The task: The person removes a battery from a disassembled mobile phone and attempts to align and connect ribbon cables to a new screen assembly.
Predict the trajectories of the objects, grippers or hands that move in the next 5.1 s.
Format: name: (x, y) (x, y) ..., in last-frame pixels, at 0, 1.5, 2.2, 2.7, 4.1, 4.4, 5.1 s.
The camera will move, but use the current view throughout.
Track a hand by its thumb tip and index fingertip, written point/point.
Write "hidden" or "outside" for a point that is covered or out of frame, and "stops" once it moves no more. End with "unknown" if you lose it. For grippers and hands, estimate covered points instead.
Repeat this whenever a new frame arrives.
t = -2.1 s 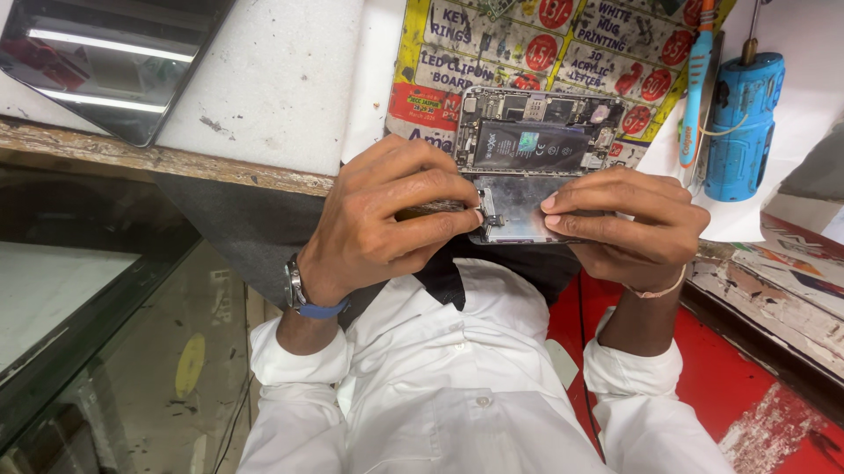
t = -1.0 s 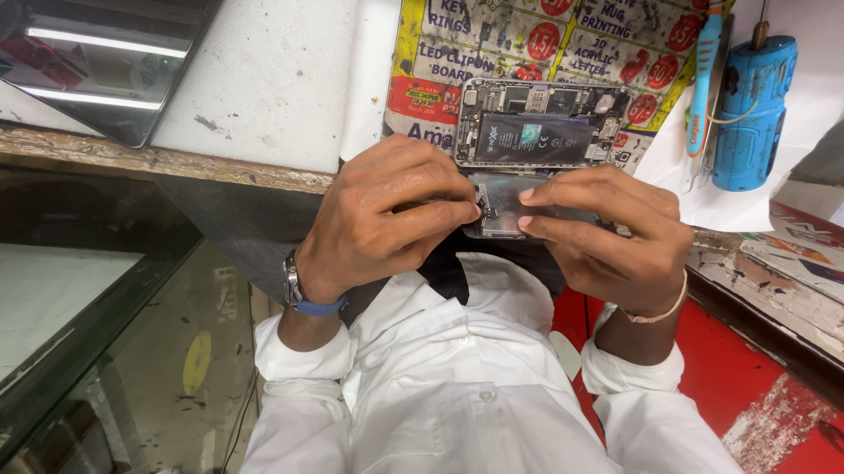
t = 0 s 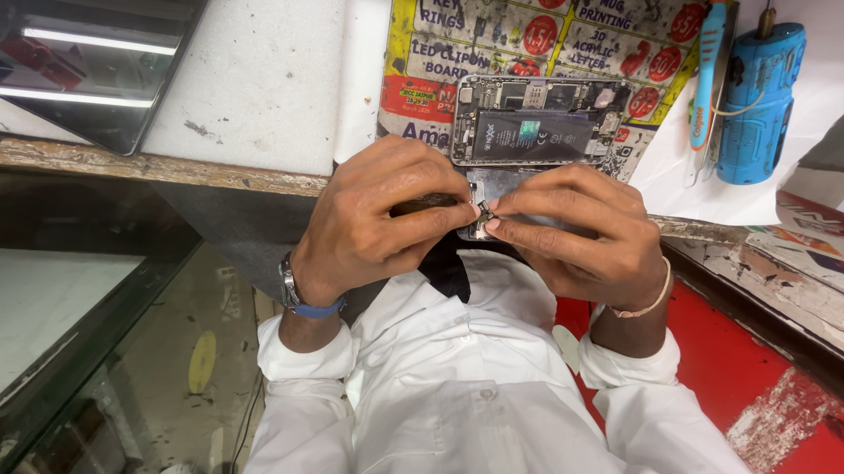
phone screen assembly with black glass front and metal back: (541, 205) (531, 207) (532, 208) (535, 208) (531, 148) (539, 139) (577, 62)
left hand: (456, 222)/(469, 209) (455, 210)/(465, 195) (456, 213)/(467, 205) (461, 219)/(468, 212) (474, 130)/(456, 101) (476, 112)/(454, 62) (484, 67)/(478, 53)
right hand: (495, 235)/(491, 223) (486, 219)/(490, 208) (487, 206)/(501, 197) (488, 194)/(497, 186) (533, 190)/(581, 123) (555, 185)/(580, 129) (634, 78)/(666, 73)

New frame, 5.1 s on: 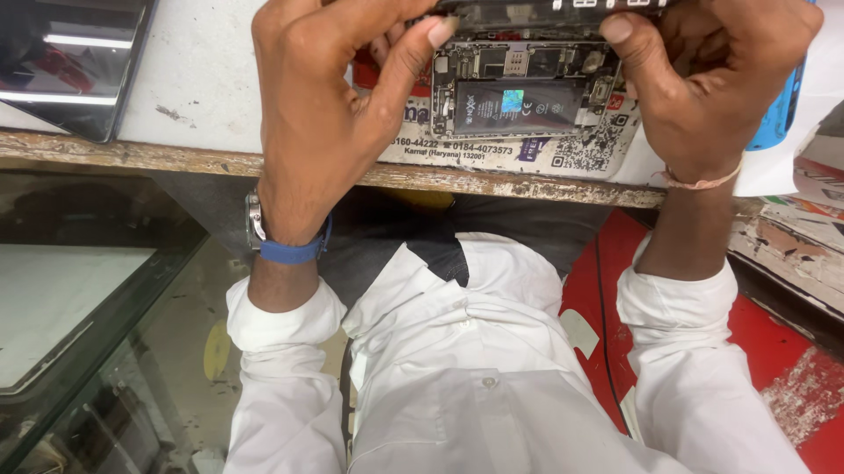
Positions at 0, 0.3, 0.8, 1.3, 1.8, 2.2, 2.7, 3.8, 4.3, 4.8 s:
phone screen assembly with black glass front and metal back: (551, 11) (529, 18) hidden hidden hidden hidden (492, 63) (328, 84) (337, 86) (349, 81)
left hand: (443, 17)/(436, 2) (443, 3)/(438, 6) outside/(413, 28) (406, 19)/(413, 46) (417, 32)/(408, 62) (409, 26)/(410, 30) (457, 134)/(433, 81) (375, 131)/(291, 65) (387, 162)/(305, 50) (422, 175)/(341, 17)
right hand: (620, 29)/(656, 20) (604, 48)/(631, 38) (494, 64)/(492, 43) (482, 66)/(491, 37) (465, 58)/(471, 39) (473, 66)/(477, 43) (556, 16)/(558, 38) (539, 66)/(532, 41) (477, 104)/(489, 48) (495, 100)/(497, 72)

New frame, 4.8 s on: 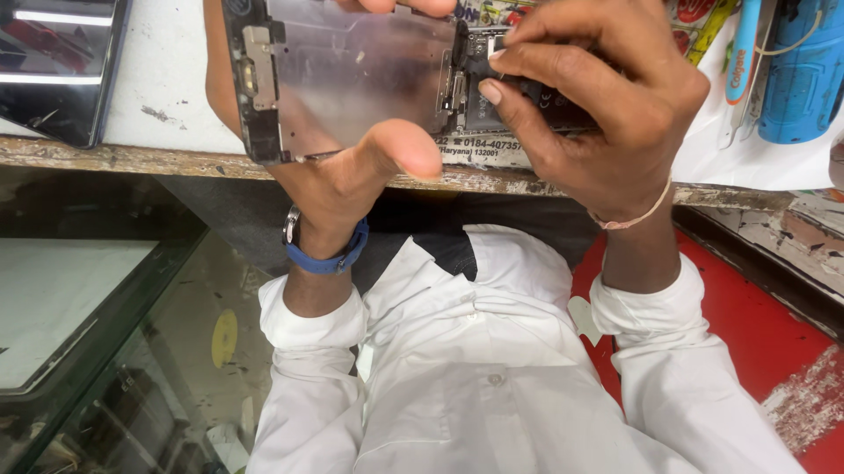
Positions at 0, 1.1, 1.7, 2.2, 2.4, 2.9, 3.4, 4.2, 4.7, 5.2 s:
phone screen assembly with black glass front and metal back: (348, 78) (361, 88) (351, 86) (348, 89) (343, 89) (351, 91) (355, 95) (346, 93) (338, 86) (351, 93)
left hand: (428, 181)/(339, 4) (419, 223)/(365, 15) (396, 217)/(358, 18) (360, 181)/(361, 30) (320, 169)/(327, 36) (356, 184)/(322, 39) (362, 228)/(356, 37) (366, 219)/(336, 19) (355, 184)/(316, 13) (382, 230)/(356, 27)
right hand: (510, 93)/(514, 63) (504, 73)/(538, 26) (494, 90)/(530, 79) (534, 66)/(569, 37) (541, 69)/(585, 43) (513, 73)/(554, 42) (506, 74)/(535, 52) (522, 74)/(559, 58) (572, 61)/(579, 52) (482, 106)/(491, 68)

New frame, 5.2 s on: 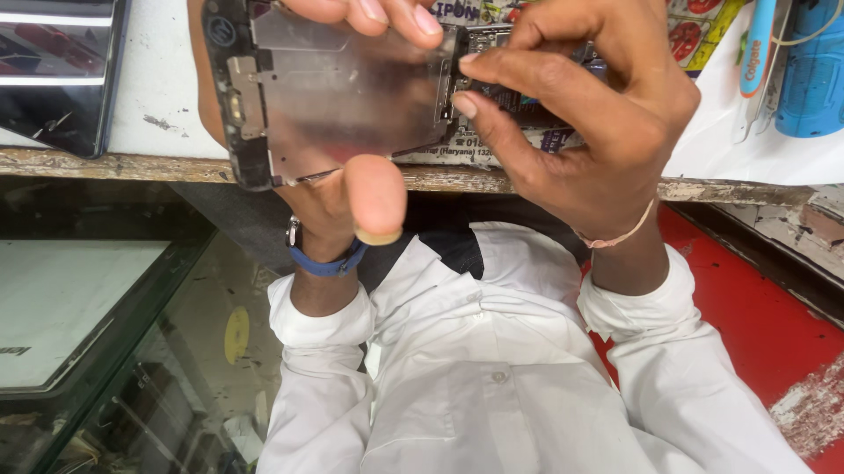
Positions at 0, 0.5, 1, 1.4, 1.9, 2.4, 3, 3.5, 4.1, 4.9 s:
phone screen assembly with black glass front and metal back: (343, 95) (365, 126) (421, 131) (400, 115) (393, 120) (448, 129) (450, 114) (377, 114) (438, 131) (452, 125)
left hand: (378, 234)/(346, 26) (491, 293)/(399, 26) (515, 257)/(434, 33) (458, 243)/(426, 18) (464, 181)/(442, 44) (477, 275)/(473, 53) (549, 193)/(496, 5) (444, 146)/(425, 3) (477, 166)/outside (483, 157)/outside
right hand: (482, 104)/(489, 65) (512, 93)/(512, 55) (517, 91)/(514, 51) (519, 88)/(522, 61) (512, 91)/(511, 64) (510, 99)/(494, 67) (500, 111)/(496, 52) (511, 104)/(487, 65) (514, 96)/(490, 67) (552, 101)/(522, 73)

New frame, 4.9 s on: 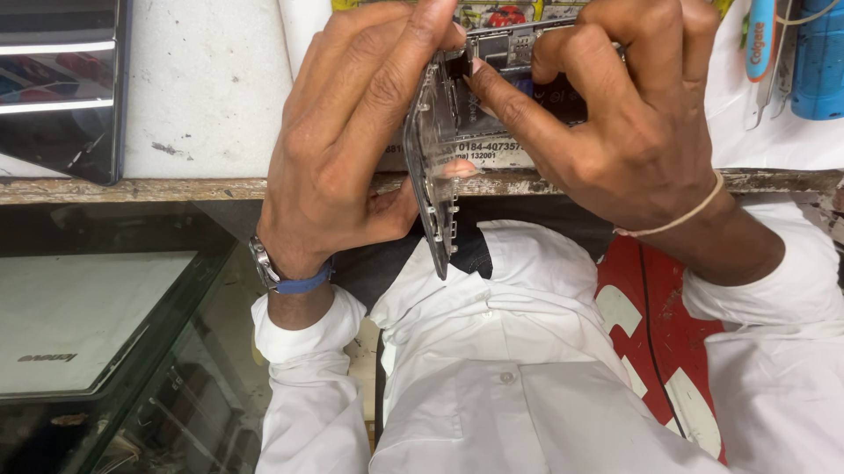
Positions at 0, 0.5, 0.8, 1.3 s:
phone screen assembly with black glass front and metal back: (433, 147) (430, 154) (439, 156) (434, 166)
left hand: (469, 174)/(431, 14) (473, 176)/(438, 33) (474, 178)/(451, 34) (481, 173)/outside
right hand: (539, 111)/(507, 86) (534, 125)/(507, 89) (520, 138)/(494, 84) (514, 133)/(486, 87)

